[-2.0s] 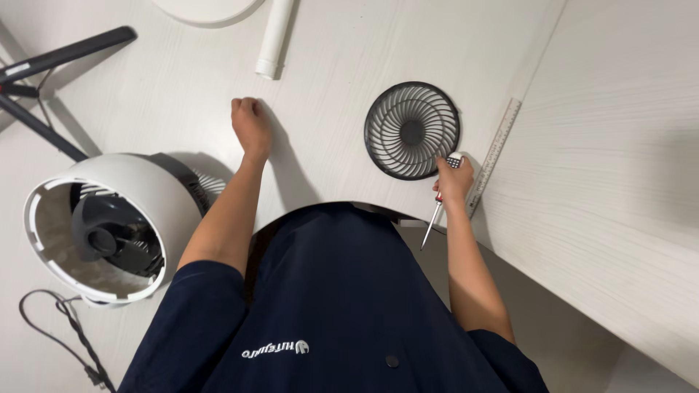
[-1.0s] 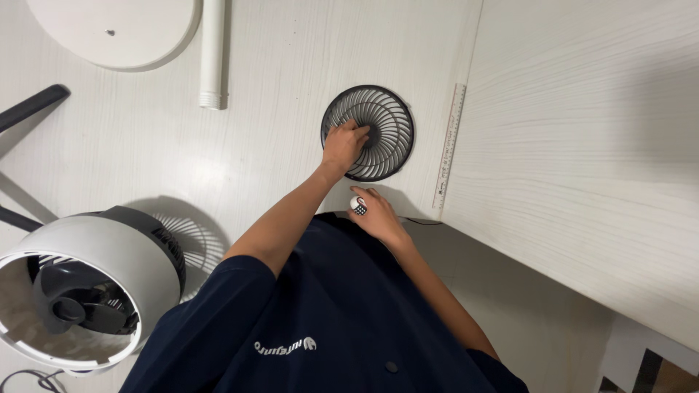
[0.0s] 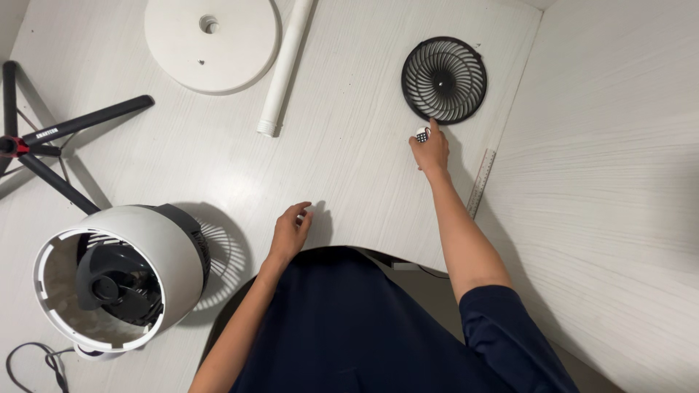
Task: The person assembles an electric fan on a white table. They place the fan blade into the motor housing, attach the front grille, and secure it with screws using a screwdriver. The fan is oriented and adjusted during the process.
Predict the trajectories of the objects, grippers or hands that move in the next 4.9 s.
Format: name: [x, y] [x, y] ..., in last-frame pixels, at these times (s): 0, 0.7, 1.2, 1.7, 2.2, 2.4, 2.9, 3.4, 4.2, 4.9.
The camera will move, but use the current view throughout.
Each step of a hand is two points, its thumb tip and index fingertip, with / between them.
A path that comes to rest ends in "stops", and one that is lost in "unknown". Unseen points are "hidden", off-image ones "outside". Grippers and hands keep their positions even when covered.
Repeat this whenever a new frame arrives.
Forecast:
round black fan grille: [443, 81] [453, 114] stops
stars-and-stripes screwdriver: [423, 136] [306, 273] [249, 328] [191, 346] [181, 325] [185, 324] [187, 316] [188, 314] [152, 351] [173, 330]
white fan motor housing with cord: [120, 275] [120, 275] [120, 275] [120, 275] [115, 338] [108, 344] [111, 341] [110, 346] [75, 369] [94, 338]
black three-wing fan blade: [106, 287] [106, 287] [106, 287] [106, 287] [111, 343] [105, 349] [120, 338] [134, 329] [132, 311] [125, 308]
left hand: [311, 213]/[309, 203] [282, 310]/[288, 297] [194, 374]/[197, 361] [150, 358]/[132, 353] [176, 311]/[133, 292] [172, 313]/[134, 298] [176, 311]/[140, 299] [177, 312]/[141, 303] [149, 334]/[118, 324] [150, 324]/[114, 307]
right hand: [410, 140]/[432, 119] [304, 281]/[299, 260] [233, 332]/[242, 323] [177, 345]/[170, 332] [173, 327]/[147, 305] [177, 324]/[154, 309] [182, 319]/[173, 310] [183, 322]/[181, 311] [135, 360]/[142, 339] [155, 344]/[175, 320]

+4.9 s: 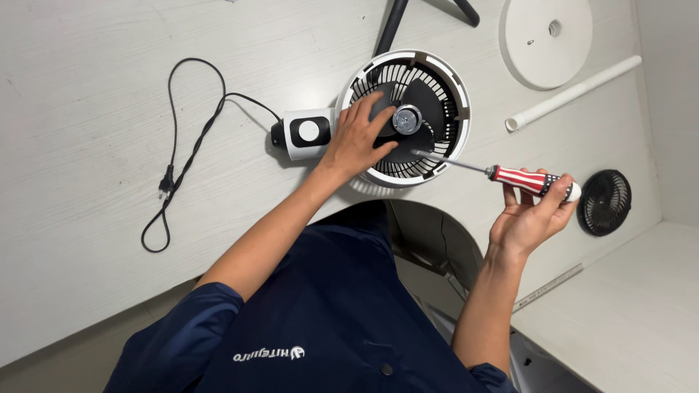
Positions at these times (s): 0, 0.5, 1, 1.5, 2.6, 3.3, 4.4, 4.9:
stars-and-stripes screwdriver: [520, 180] [525, 182] [478, 195] [467, 147] [496, 163] [497, 236] [550, 222] [552, 190]
white fan motor housing with cord: [403, 120] [401, 121] [399, 121] [397, 124] [424, 110] stops
black three-wing fan blade: [406, 120] [406, 121] [403, 122] [401, 127] [401, 95] [462, 171] [567, 203] [575, 175]
left hand: [394, 148]/[391, 109] [405, 146]/[403, 100] [403, 143]/[402, 101] [402, 148]/[394, 119] [380, 94]/[394, 96] [442, 174]/[449, 149] [536, 208]/[555, 197] [553, 178]/[574, 169]
right hand: [567, 183]/[557, 179] [564, 190]/[565, 187] [479, 152]/[487, 150] [452, 141]/[467, 117] [481, 145]/[491, 132] [487, 213]/[491, 201] [539, 212]/[565, 203] [547, 181]/[560, 180]

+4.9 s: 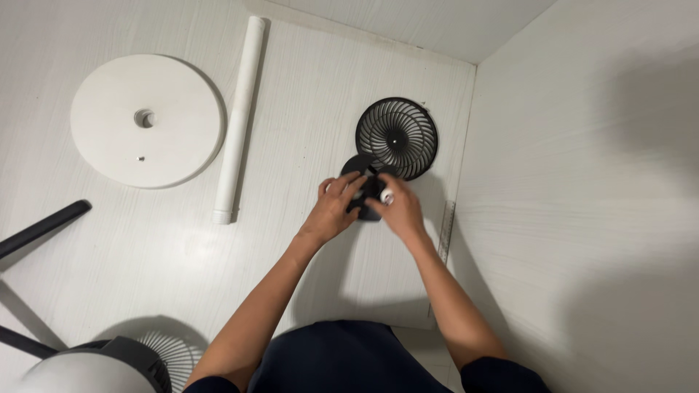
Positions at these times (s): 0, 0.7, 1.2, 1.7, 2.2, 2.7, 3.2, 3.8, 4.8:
stars-and-stripes screwdriver: [387, 196] [421, 139] [351, 266] outside outside [213, 366] [214, 319] [185, 320] [88, 362]
white fan motor housing with cord: [93, 371] [93, 371] [93, 371] [93, 371] [93, 371] [93, 371] [138, 382] [116, 387] outside
black three-wing fan blade: [368, 186] [410, 129] [368, 177] stops
left hand: [356, 211]/[362, 178] [338, 232]/[337, 211] [314, 302]/[311, 278] outside outside outside outside outside outside
right hand: [368, 200]/[384, 173] [402, 146]/[423, 122] [327, 269]/[333, 245] outside/[234, 385] outside [196, 375]/[184, 344] [223, 336]/[166, 295] [191, 350]/[148, 300] [96, 392]/[62, 352]

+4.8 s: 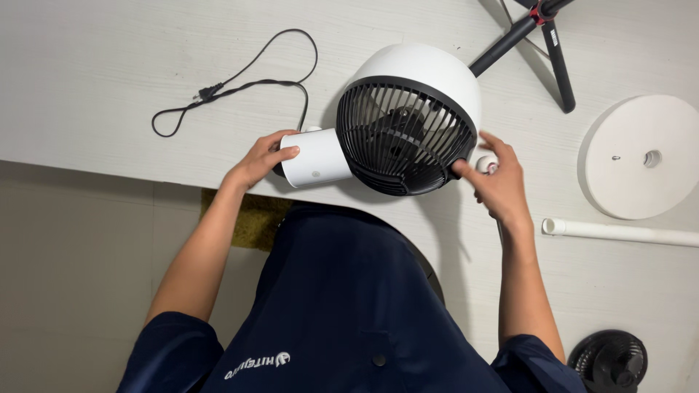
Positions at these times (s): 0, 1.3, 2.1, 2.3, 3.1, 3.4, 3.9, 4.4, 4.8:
stars-and-stripes screwdriver: [487, 167] [487, 189] [502, 236] [472, 286] [413, 312] [418, 315] [459, 302] [440, 296] [422, 286]
white fan motor housing with cord: [407, 122] [401, 151] [396, 160] stops
left hand: [298, 152]/[299, 136] [283, 102]/[280, 117] [299, 192]/[301, 192] [350, 241]/[351, 231] [350, 294]/[348, 290] [366, 272]/[366, 269] [381, 256]/[381, 242] [378, 254]/[390, 232] [380, 253]/[391, 232]
right hand: [449, 167]/[481, 127] [468, 159]/[466, 172] [539, 208]/[528, 211] [524, 282]/[510, 280] [419, 309]/[453, 295] [422, 311]/[449, 303] [466, 301]/[494, 307] [432, 291]/[451, 300] [406, 286]/[424, 277]

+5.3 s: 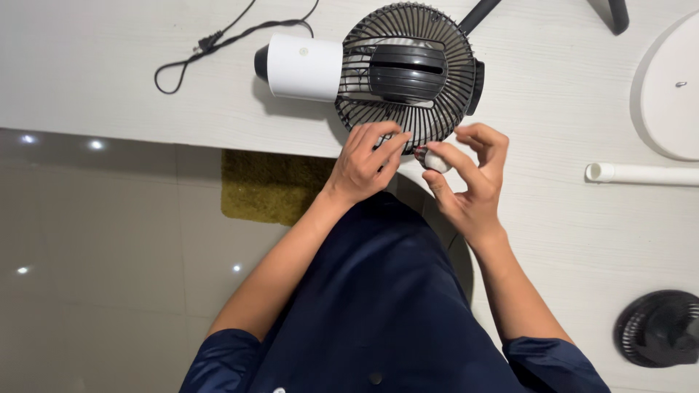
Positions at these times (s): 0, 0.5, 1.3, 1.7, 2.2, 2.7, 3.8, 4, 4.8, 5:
stars-and-stripes screwdriver: [431, 159] [449, 152] [430, 176] [424, 186] [424, 173] [430, 169] [430, 173] [432, 173] stops
left hand: [400, 150]/[409, 133] [418, 167]/[428, 131] [422, 185]/[425, 165] [423, 191]/[425, 174] [418, 183]/[425, 164] [420, 181]/[441, 162] [430, 182]/[440, 151] [422, 184]/[450, 141] [437, 177]/[428, 159] [439, 181]/[433, 161]
right hand: [427, 168]/[437, 144] [442, 165]/[452, 144] [434, 183]/[453, 168] [425, 187]/[438, 176] [424, 182]/[434, 155] [417, 177]/[445, 153] [414, 175]/[439, 155] [424, 181]/[447, 159] [420, 177]/[442, 159] [420, 175]/[452, 154]

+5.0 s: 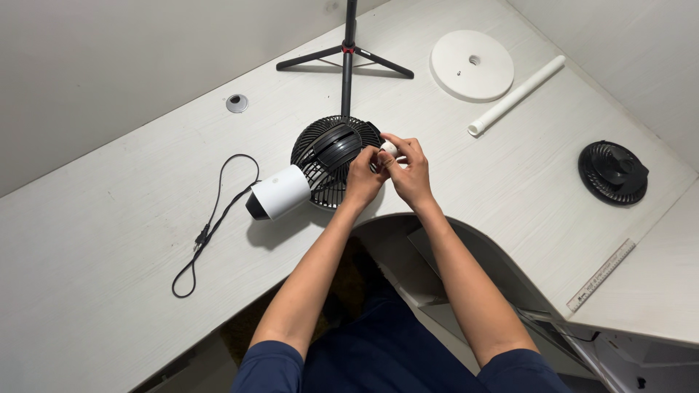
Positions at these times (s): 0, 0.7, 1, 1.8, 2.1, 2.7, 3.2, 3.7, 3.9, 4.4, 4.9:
stars-and-stripes screwdriver: [384, 153] [385, 152] [383, 152] [387, 152] [388, 152] [385, 154] [391, 146] [387, 148] [389, 151] [395, 151] [402, 151]
right hand: [379, 152]/[383, 134] [385, 152]/[388, 130] [389, 149]/[384, 130] [375, 152]/[381, 137] [385, 151]/[384, 135] [389, 146]/[382, 132] [389, 149]/[383, 134] [376, 148]/[383, 137] [385, 149]/[385, 129] [397, 148]/[393, 133] [406, 153]/[395, 140]

